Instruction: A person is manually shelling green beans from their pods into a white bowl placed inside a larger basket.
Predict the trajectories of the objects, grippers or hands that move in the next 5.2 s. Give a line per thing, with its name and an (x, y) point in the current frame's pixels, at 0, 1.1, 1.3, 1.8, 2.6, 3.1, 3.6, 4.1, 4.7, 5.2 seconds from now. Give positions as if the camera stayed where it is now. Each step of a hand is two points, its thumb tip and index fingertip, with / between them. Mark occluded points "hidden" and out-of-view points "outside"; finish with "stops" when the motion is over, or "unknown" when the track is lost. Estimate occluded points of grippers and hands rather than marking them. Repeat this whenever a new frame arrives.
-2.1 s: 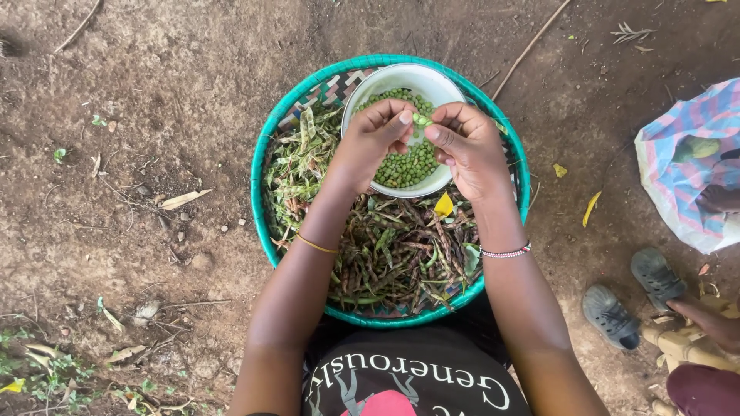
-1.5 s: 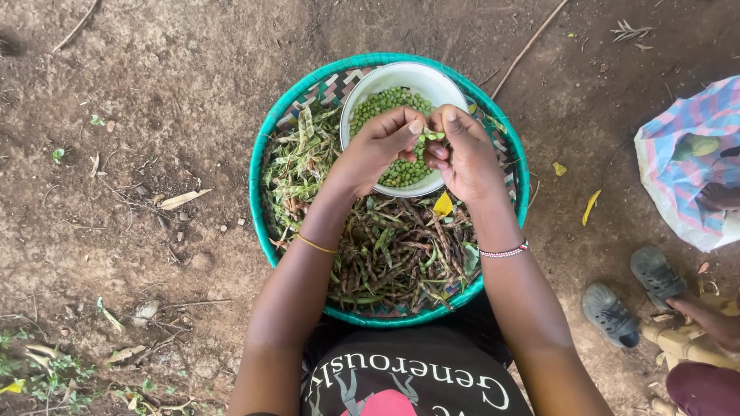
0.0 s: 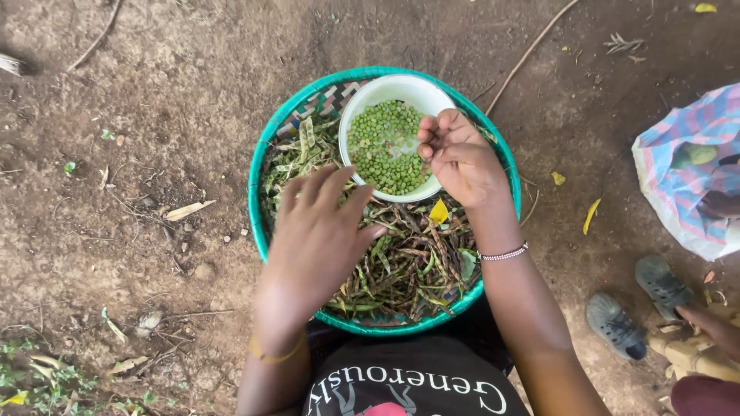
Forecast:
brownish bean pod: (437, 139) (423, 137) (424, 143) (428, 138) (417, 139) (430, 142) (415, 150) (410, 155) (404, 146) (417, 142)
left hand: (384, 227)/(370, 186) (406, 146)/(420, 151) (412, 149)/(422, 165) (412, 136)/(425, 145) (410, 145)/(410, 155) (355, 147)/(347, 184) (405, 168)/(404, 149) (403, 137)/(410, 130) (389, 136)/(401, 139) (400, 140)/(400, 147)
right hand: (434, 160)/(446, 128) (429, 128)/(415, 136) (431, 132)/(419, 143) (437, 133)/(425, 139) (422, 142)/(423, 129) (436, 128)/(426, 121) (429, 132)/(424, 130) (419, 138)/(413, 139) (406, 145)/(402, 130) (410, 143)/(403, 141)

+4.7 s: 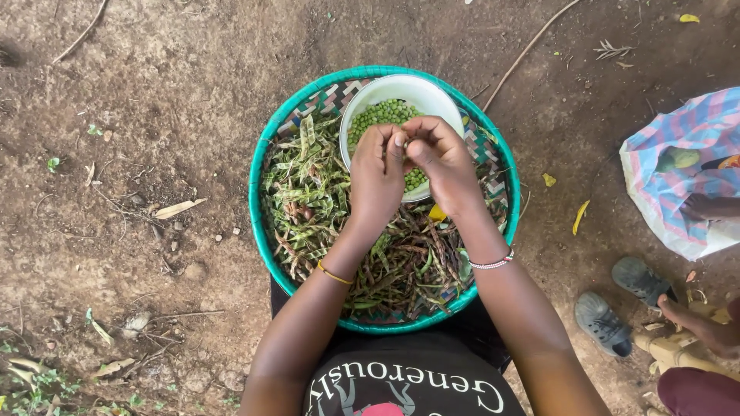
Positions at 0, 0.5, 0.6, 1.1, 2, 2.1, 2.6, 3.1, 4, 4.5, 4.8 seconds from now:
brownish bean pod: (406, 143) (419, 140) (422, 139) (436, 136) (419, 134) (418, 133) (419, 145) (418, 140) (409, 144) (406, 147) (401, 156)
left hand: (392, 133)/(403, 137) (403, 137)/(402, 145) (401, 139)/(407, 149) (368, 139)/(381, 150) (411, 136)/(415, 170) (408, 136)/(414, 166) (413, 140)/(412, 164) (419, 147)/(407, 149) (408, 148)/(407, 150) (396, 139)/(399, 165) (374, 129)/(390, 151)
right hand: (409, 142)/(404, 128) (413, 140)/(406, 139) (420, 137)/(408, 142) (451, 117)/(433, 122) (420, 138)/(427, 126) (424, 136)/(424, 126) (426, 145)/(438, 125) (425, 137)/(425, 131) (414, 142)/(410, 142) (413, 144)/(405, 149) (416, 148)/(407, 156)

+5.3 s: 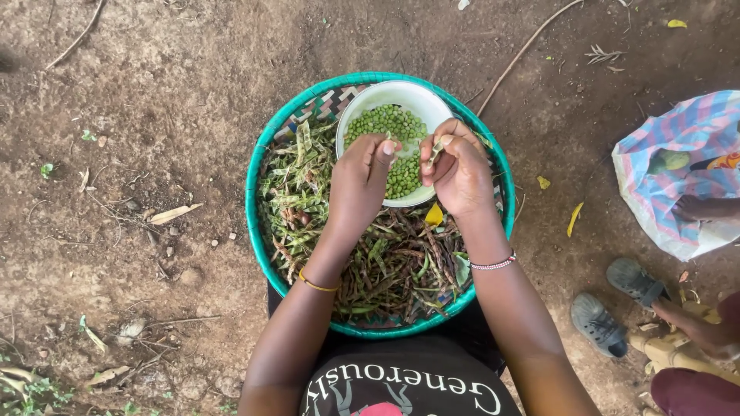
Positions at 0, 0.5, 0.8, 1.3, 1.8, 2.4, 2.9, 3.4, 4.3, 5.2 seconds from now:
thin pale green pod husk: (390, 139) (409, 156) (413, 153) (410, 161) (412, 157) (410, 155) (413, 155) (424, 158) (405, 154) (421, 151)
left hand: (386, 139)/(397, 145) (411, 163)/(401, 157) (412, 160)/(404, 155) (410, 166)/(408, 159) (399, 152)/(405, 156) (397, 166)/(400, 158) (390, 165)/(404, 152) (417, 174)/(426, 162) (395, 172)/(395, 169) (395, 172)/(416, 149)
right hand: (442, 139)/(439, 142) (438, 138)/(433, 137) (441, 137)/(438, 130) (412, 149)/(411, 142) (421, 136)/(417, 147) (401, 271)/(385, 266) (404, 343)/(399, 318) (402, 341)/(398, 332) (475, 225)/(469, 215) (422, 158)/(433, 148)

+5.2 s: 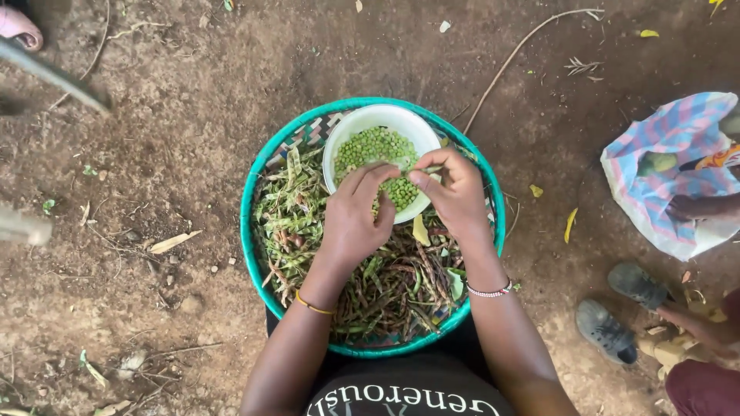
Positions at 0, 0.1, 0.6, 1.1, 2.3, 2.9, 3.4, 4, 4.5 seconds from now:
thin pale green pod husk: (406, 170) (403, 174) (391, 167) (389, 171) (389, 169) (388, 168) (386, 171) (385, 171) hidden
left hand: (382, 191)/(401, 168) (398, 187)/(400, 166) (384, 181)/(382, 171) (382, 182)/(381, 173) (383, 182)/(378, 172) (379, 182)/(377, 173) (378, 185)/(376, 175) (377, 185)/(377, 176) (360, 222)/(380, 208)
right hand: (407, 176)/(417, 166) (403, 182)/(407, 170) (466, 241)/(459, 234) (467, 282)/(461, 271) (448, 257)/(437, 251) (406, 324)/(401, 322) (432, 280)/(427, 260) (368, 319)/(371, 312) (430, 300)/(417, 294)

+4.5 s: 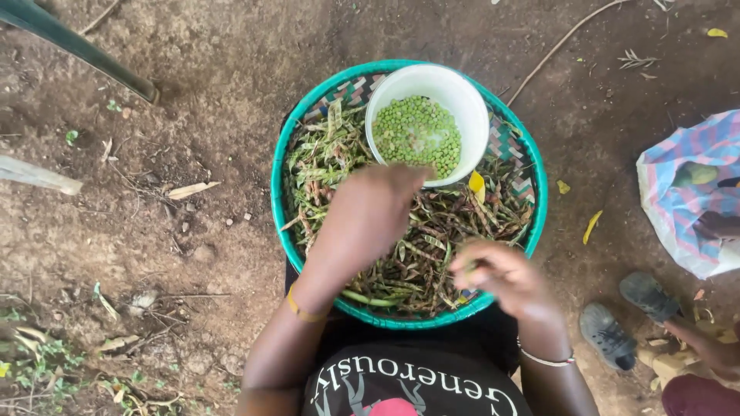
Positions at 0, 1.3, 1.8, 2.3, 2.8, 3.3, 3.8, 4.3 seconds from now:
green bean pod: (471, 268) (445, 114) (467, 116) (455, 122) (462, 124) (448, 130) (454, 130) (447, 115)
left hand: (410, 184)/(431, 173) (435, 105)/(439, 101) (461, 128)/(458, 116) (439, 120)/(446, 126) (451, 111)/(449, 124) (445, 114)/(442, 124) (457, 119)/(448, 129) (443, 106)/(434, 120)
right hand: (469, 274)/(454, 267) (449, 111)/(448, 125) (479, 111)/(470, 110) (465, 116)/(455, 118) (482, 113)/(465, 121) (456, 124)/(460, 123) (462, 118)/(456, 115) (458, 114)/(448, 120)

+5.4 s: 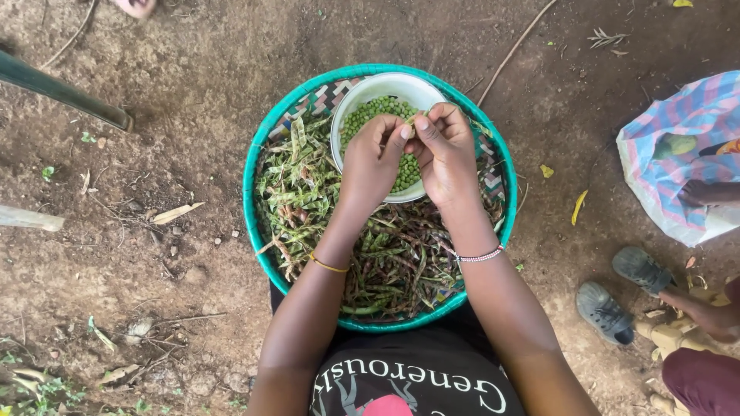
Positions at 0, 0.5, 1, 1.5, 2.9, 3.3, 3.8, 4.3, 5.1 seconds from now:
green bean pod: (414, 121) (411, 128) (414, 135) (427, 135) (417, 137) (409, 142) (406, 138) (396, 132) (392, 142)
left hand: (403, 124)/(407, 132) (409, 132)/(407, 124) (404, 129)/(414, 134) (346, 114)/(363, 114) (404, 135)/(412, 127) (398, 133)/(407, 133) (393, 132)/(397, 140) (362, 124)/(375, 130) (371, 128)/(385, 136)
right hand: (421, 118)/(432, 119) (429, 116)/(429, 118) (424, 126)/(426, 123) (436, 126)/(435, 119) (424, 135)/(426, 134) (416, 137)/(414, 134) (401, 148)/(407, 132) (416, 129)/(406, 136) (387, 148)/(387, 140)

